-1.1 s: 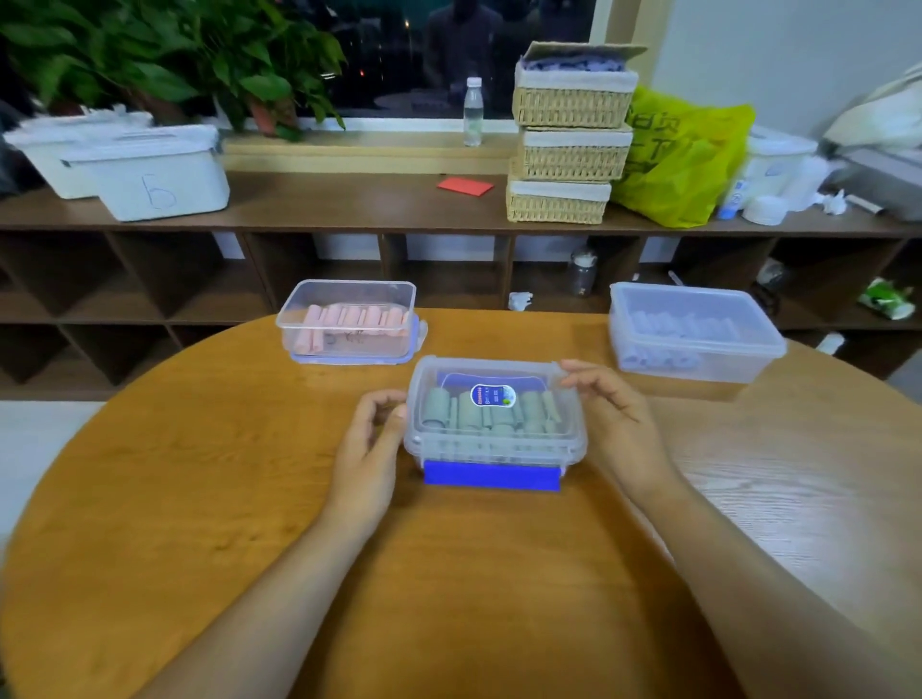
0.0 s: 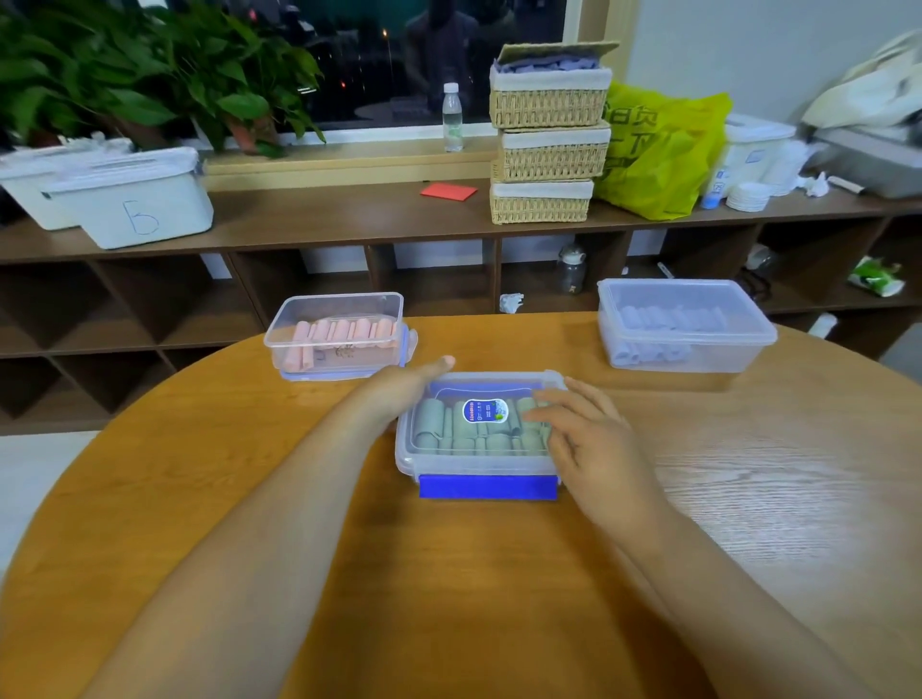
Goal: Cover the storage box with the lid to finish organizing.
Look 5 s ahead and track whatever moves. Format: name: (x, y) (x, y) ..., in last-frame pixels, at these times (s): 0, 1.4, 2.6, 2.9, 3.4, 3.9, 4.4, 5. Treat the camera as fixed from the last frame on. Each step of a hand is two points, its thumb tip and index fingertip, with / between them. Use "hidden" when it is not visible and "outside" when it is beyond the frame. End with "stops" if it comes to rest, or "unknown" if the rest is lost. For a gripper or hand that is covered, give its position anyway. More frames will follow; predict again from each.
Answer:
clear box with blue latches and green rolls: (486, 434) (488, 427) (513, 330) stops
clear box of pink rolls: (336, 336) (336, 336) (322, 335) (331, 335) (308, 420) (307, 437) stops
clear lid with blue rim: (349, 362) (349, 362) (349, 362) (349, 362) (349, 362) (343, 347) (311, 343) (311, 382)
left hand: (458, 352)/(442, 385) (465, 340)/(480, 352) (293, 400)/(279, 379) (263, 387)/(253, 378) (166, 402)/(206, 398) (226, 421)/(224, 401) (194, 408)/(208, 401) (164, 398)/(198, 391)
right hand: (559, 427)/(528, 415) (506, 459)/(507, 442) (381, 314)/(391, 306) (390, 325)/(393, 340) (385, 391)/(375, 392) (395, 353)/(400, 357) (386, 338)/(382, 328) (386, 375)/(377, 371)

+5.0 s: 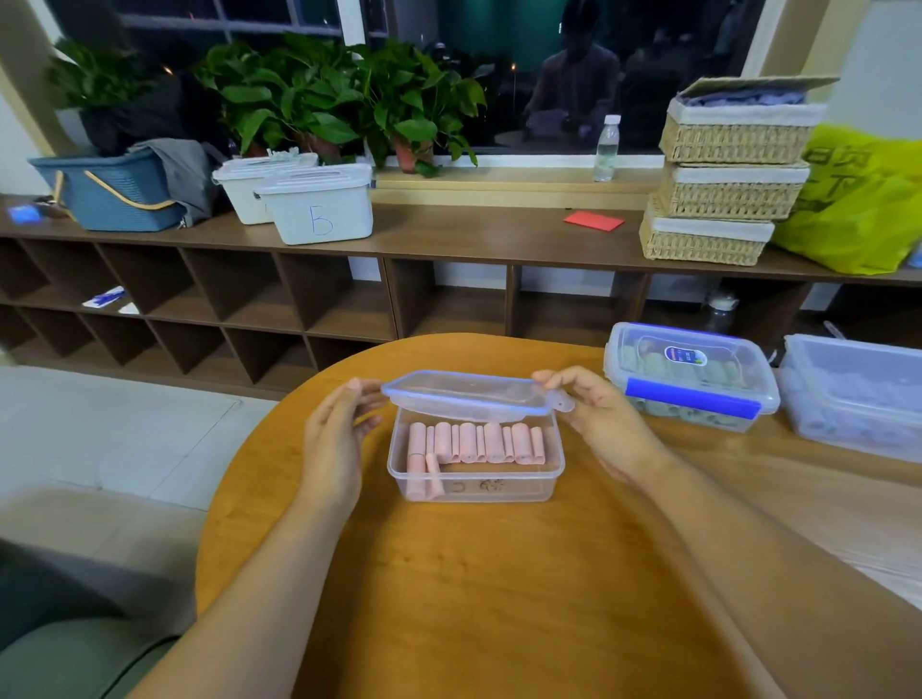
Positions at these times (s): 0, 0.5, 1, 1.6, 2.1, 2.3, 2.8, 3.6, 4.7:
clear lid with blue rim: (473, 393) (472, 419) (473, 430) (475, 432) (475, 436) (474, 437) (479, 437) (478, 435) (477, 427)
left hand: (356, 385)/(380, 384) (375, 396)/(383, 399) (400, 410)/(402, 403) (402, 415)/(405, 406) (405, 420)/(411, 404) (415, 421)/(422, 406) (450, 398)/(449, 386) (440, 505)/(468, 394) (451, 479)/(424, 393)
right hand: (551, 400)/(543, 394) (557, 384)/(537, 373) (542, 409)/(538, 380) (549, 406)/(540, 383) (540, 409)/(534, 389) (535, 408)/(527, 392) (530, 461)/(545, 417) (518, 495)/(488, 388) (509, 492)/(547, 378)

